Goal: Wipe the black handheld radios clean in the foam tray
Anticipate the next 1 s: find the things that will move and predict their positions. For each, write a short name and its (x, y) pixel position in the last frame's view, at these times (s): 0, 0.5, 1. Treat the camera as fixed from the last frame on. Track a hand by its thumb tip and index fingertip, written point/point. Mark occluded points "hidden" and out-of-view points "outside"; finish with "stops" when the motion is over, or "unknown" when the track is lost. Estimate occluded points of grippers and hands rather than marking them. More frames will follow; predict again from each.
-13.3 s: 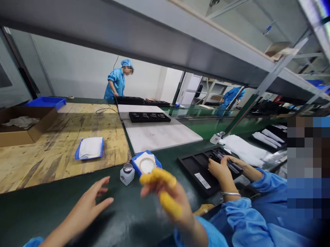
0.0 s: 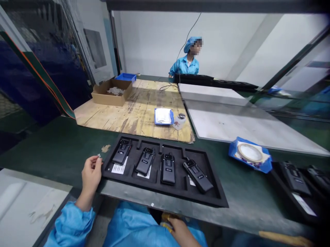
left hand: (100, 159)/(98, 157) (106, 159)/(100, 152) (107, 157)/(104, 154)
right hand: (161, 227)/(160, 222) (207, 207)/(202, 198) (217, 159)/(217, 157)

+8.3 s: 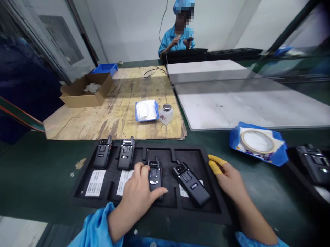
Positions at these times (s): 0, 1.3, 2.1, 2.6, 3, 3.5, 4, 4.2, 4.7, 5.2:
black handheld radio: (155, 178) (158, 152) (153, 157) stops
black handheld radio: (191, 184) (191, 184) (187, 180) (188, 178) (185, 157) stops
left hand: (161, 186)/(150, 170) (161, 165)/(155, 147) (153, 194)/(156, 187) (152, 196)/(156, 193) (152, 195)/(156, 192) (152, 194)/(157, 192) (155, 200)/(157, 195) (156, 201)/(157, 196) (154, 200)/(157, 198) (136, 191)/(139, 189)
right hand: (211, 164)/(208, 159) (212, 161)/(207, 154) (187, 190)/(190, 170) (191, 185)/(196, 166) (184, 160)/(191, 144) (209, 154)/(209, 150) (207, 160)/(208, 160) (207, 160)/(209, 160) (207, 158)/(208, 157) (204, 153)/(201, 152)

